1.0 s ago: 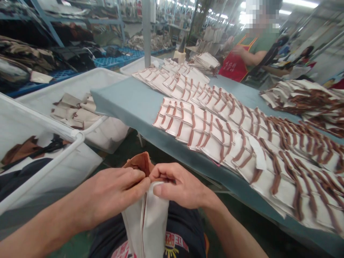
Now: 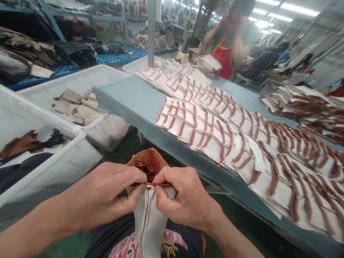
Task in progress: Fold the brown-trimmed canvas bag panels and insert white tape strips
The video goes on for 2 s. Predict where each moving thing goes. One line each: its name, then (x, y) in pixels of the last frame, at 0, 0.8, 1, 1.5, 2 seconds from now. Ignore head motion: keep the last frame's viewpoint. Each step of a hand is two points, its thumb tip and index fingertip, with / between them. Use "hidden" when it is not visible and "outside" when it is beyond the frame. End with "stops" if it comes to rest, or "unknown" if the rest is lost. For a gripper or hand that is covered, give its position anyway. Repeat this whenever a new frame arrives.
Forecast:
right hand: (160, 189)/(156, 194) (162, 195)/(157, 201) (162, 202)/(160, 206) (153, 200)/(163, 204) (150, 186)/(156, 196)

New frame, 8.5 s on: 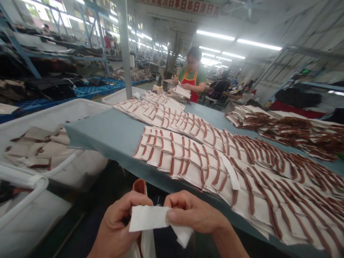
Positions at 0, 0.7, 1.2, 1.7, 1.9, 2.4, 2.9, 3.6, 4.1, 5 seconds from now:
cream canvas bag panel with brown trim: (142, 235) (130, 242) (134, 244) (131, 248) outside outside (127, 235) (130, 234) (135, 234) (139, 243)
white tape strip: (159, 218) (150, 223) (144, 204) (149, 203) (138, 224) (146, 228) (139, 236) (137, 222) (138, 220) (145, 232)
left hand: (152, 212)/(149, 215) (134, 215)/(134, 229) (145, 203)/(141, 219) (112, 200)/(111, 234) (112, 215)/(99, 250) (111, 239)/(114, 257) (134, 218)/(136, 237) (132, 216)/(129, 242) (131, 211)/(134, 235) (139, 223)/(143, 235)
right hand: (163, 219)/(169, 221) (146, 223)/(155, 229) (148, 210)/(151, 202) (152, 192)/(148, 202) (139, 210)/(137, 222) (140, 215)/(147, 225) (141, 225)/(144, 236) (137, 215)/(141, 225) (138, 213)/(143, 220) (140, 221)/(145, 225)

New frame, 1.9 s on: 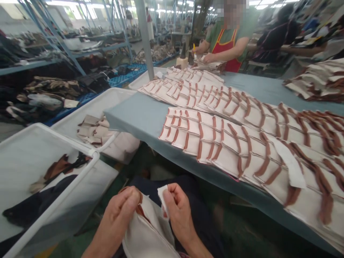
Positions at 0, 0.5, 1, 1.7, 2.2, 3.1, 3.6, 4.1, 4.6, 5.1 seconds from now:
cream canvas bag panel with brown trim: (148, 231) (150, 232) (151, 211) (154, 210) (159, 211) (164, 220) (148, 206) (147, 226) (138, 246) (143, 244)
white tape strip: (163, 199) (170, 207) (162, 215) (161, 200) (162, 198) (169, 210) (165, 217) (147, 229) (137, 253) (140, 253)
left hand: (138, 189)/(131, 214) (138, 210)/(142, 225) (157, 197)/(160, 215) (154, 195)/(153, 217) (154, 189)/(158, 210) (163, 201)/(167, 213) (155, 204)/(161, 211) (144, 202)/(141, 219) (134, 220)/(129, 237) (142, 218)/(133, 238)
right hand: (164, 188)/(162, 197) (163, 195)/(171, 204) (163, 205)/(168, 215) (160, 194)/(165, 203) (161, 192)/(167, 199) (164, 199)/(169, 203) (154, 201)/(163, 204) (139, 213)/(149, 209) (135, 217)/(132, 220) (146, 220)/(141, 224)

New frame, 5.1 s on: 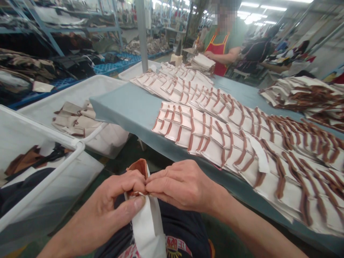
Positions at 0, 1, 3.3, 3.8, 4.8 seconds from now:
cream canvas bag panel with brown trim: (146, 215) (150, 214) (157, 214) (155, 213) (132, 206)
white tape strip: (144, 222) (159, 206) (163, 212) (153, 234) hidden
left hand: (144, 194)/(134, 212) (155, 177)/(147, 191) (147, 182)/(148, 193) (157, 205)/(139, 217) (133, 215)/(110, 238)
right hand: (149, 194)/(143, 200) (164, 176)/(165, 182) (165, 190)/(163, 198) (161, 214)/(163, 221) (130, 220)/(146, 212)

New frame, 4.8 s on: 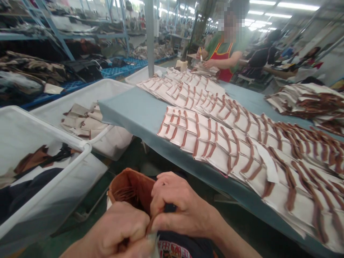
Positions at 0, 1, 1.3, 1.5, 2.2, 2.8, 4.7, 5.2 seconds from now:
cream canvas bag panel with brown trim: (137, 211) (84, 143) (86, 129) stops
left hand: (143, 222)/(120, 245) (55, 101)/(47, 119) unknown

